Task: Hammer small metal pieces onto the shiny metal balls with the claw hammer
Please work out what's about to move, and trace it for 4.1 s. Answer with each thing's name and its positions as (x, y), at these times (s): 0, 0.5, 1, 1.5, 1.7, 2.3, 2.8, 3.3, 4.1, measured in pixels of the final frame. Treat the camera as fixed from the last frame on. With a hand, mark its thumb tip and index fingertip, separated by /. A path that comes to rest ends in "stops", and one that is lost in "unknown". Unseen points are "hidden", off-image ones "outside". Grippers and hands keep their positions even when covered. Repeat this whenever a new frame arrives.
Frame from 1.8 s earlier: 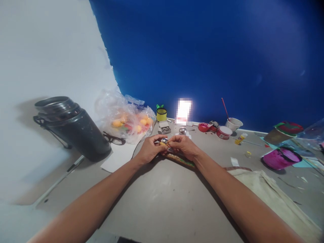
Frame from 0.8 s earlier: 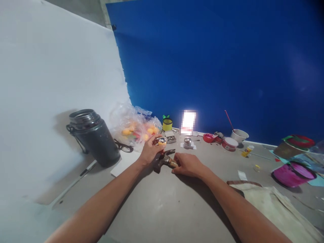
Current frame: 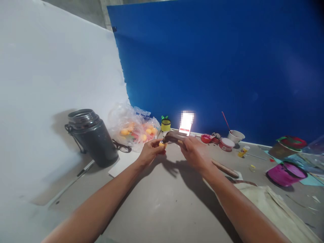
claw hammer with wooden handle: (186, 144) (190, 138) (181, 154) (182, 168) stops
left hand: (167, 148)/(166, 142) (167, 151)/(166, 141) (161, 145)/(160, 136) (162, 146)/(161, 136) (164, 147)/(163, 138) (162, 146)/(163, 139) (163, 147)/(162, 139) (163, 146)/(161, 137) (170, 153)/(170, 144)
right hand: (183, 143)/(183, 144) (185, 141)/(185, 143) (180, 160)/(179, 154) (171, 166)/(171, 163) (174, 152)/(174, 152) (168, 139)/(167, 136) (170, 137)/(168, 136) (170, 137)/(168, 139) (181, 158)/(176, 160)

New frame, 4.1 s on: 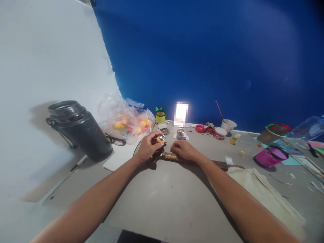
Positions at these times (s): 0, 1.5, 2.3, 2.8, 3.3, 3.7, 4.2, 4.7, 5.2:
claw hammer with wooden handle: (177, 159) (177, 159) (177, 159) (177, 159) (177, 159) (181, 160) (184, 139) (188, 132) (190, 141)
yellow ball with shiny metal studs: (160, 140) (164, 143) (164, 143) (164, 143) (163, 140) (153, 134) (157, 138) (159, 137) (160, 142)
small metal stud: hidden (168, 142) hidden hidden hidden hidden hidden (174, 151) (174, 151)
left hand: (164, 145)/(164, 136) (168, 150)/(165, 141) (168, 150)/(165, 141) (169, 149)/(165, 142) (168, 146)/(163, 138) (157, 137)/(155, 130) (161, 140)/(161, 134) (162, 141)/(162, 135) (163, 142)/(163, 136)
right hand: (175, 149)/(171, 151) (167, 144)/(170, 145) (165, 144)/(169, 144) (164, 144)/(168, 143) (167, 143)/(170, 144) (168, 160)/(169, 157) (177, 136)/(178, 136) (179, 133)/(180, 133) (178, 137)/(178, 133)

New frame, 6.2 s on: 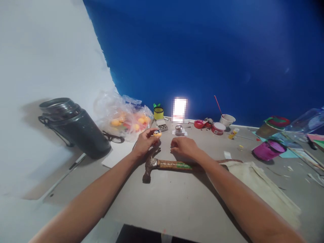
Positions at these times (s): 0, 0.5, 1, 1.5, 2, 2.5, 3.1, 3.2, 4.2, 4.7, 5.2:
claw hammer with wooden handle: (178, 165) (178, 165) (178, 165) (178, 165) (178, 165) (176, 165) (183, 135) (182, 130) (179, 154) (179, 156) (180, 157)
yellow ball with shiny metal studs: (157, 134) (158, 134) (162, 136) (163, 138) (164, 138) (157, 133) (158, 135) (158, 135) (151, 131) stops
small metal stud: (171, 144) (171, 140) (170, 135) (168, 138) hidden hidden hidden hidden hidden hidden hidden
left hand: (161, 137)/(158, 131) (162, 138)/(160, 130) (165, 139)/(165, 132) (167, 143)/(166, 134) (167, 144)/(166, 134) (160, 136)/(158, 128) (160, 138)/(161, 133) (160, 138)/(161, 132) (155, 135)/(152, 128) (154, 135)/(152, 129) (154, 130)/(152, 134)
right hand: (174, 148)/(173, 146) (171, 143)/(171, 144) (169, 136)/(171, 137) (168, 139)/(169, 140) (166, 140)/(169, 140) (163, 164)/(165, 157) (174, 134)/(175, 133) (174, 133)/(175, 131) (168, 155)/(169, 153) (164, 154)/(167, 156) (166, 148)/(170, 152)

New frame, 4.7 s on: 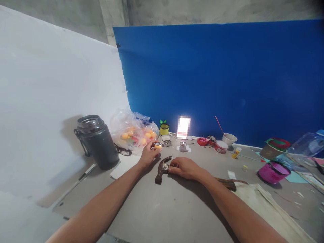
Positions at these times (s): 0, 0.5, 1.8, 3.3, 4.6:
left hand: (161, 150)/(159, 144) (161, 145)/(159, 149) (163, 145)/(160, 151) (162, 146)/(161, 149) (163, 138)/(162, 143)
right hand: (170, 169)/(173, 171) (172, 164)/(175, 168) (172, 163)/(174, 166) (173, 159)/(173, 162) (165, 142)/(165, 141)

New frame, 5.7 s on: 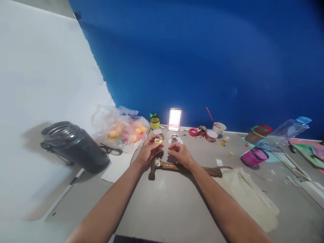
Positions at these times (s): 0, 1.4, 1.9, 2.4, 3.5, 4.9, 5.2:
claw hammer with wooden handle: (176, 167) (176, 167) (176, 167) (176, 167) (176, 167) (177, 166) (178, 152)
yellow ball with shiny metal studs: (158, 140) (161, 148) (161, 148) (162, 149) (163, 150) (147, 142) (153, 147)
left hand: (161, 144)/(160, 138) (159, 145)/(163, 143) (159, 145)/(163, 143) (160, 145)/(164, 143) (164, 149)/(166, 145) (152, 146)/(150, 137) (156, 153)/(158, 143)
right hand: (168, 151)/(169, 150) (170, 147)/(170, 148) (168, 150)/(169, 151) (168, 150)/(169, 151) (166, 151)/(168, 152) (163, 163)/(166, 161) (167, 149)/(173, 150)

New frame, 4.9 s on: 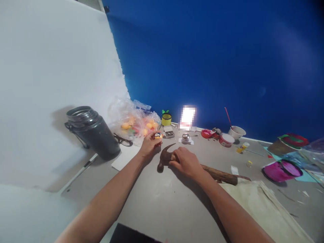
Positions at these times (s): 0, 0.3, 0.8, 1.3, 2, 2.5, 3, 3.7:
claw hammer with wooden handle: (187, 166) (190, 150) (195, 153) (195, 157) (186, 167) stops
yellow ball with shiny metal studs: (158, 136) (163, 142) (166, 145) (162, 144) (159, 138) (160, 137) (160, 138) (162, 140)
left hand: (162, 141)/(161, 132) (166, 149)/(169, 139) (169, 150)/(172, 144) (166, 147)/(164, 141) (164, 138)/(162, 139) (164, 137)/(162, 141) (165, 137)/(163, 141) (165, 142)/(163, 141)
right hand: (172, 161)/(175, 158) (178, 146)/(184, 148) (180, 145)/(183, 144) (181, 149)/(183, 144) (175, 144)/(177, 146) (166, 133)/(165, 130) (167, 132)/(167, 129) (167, 137)/(166, 139)

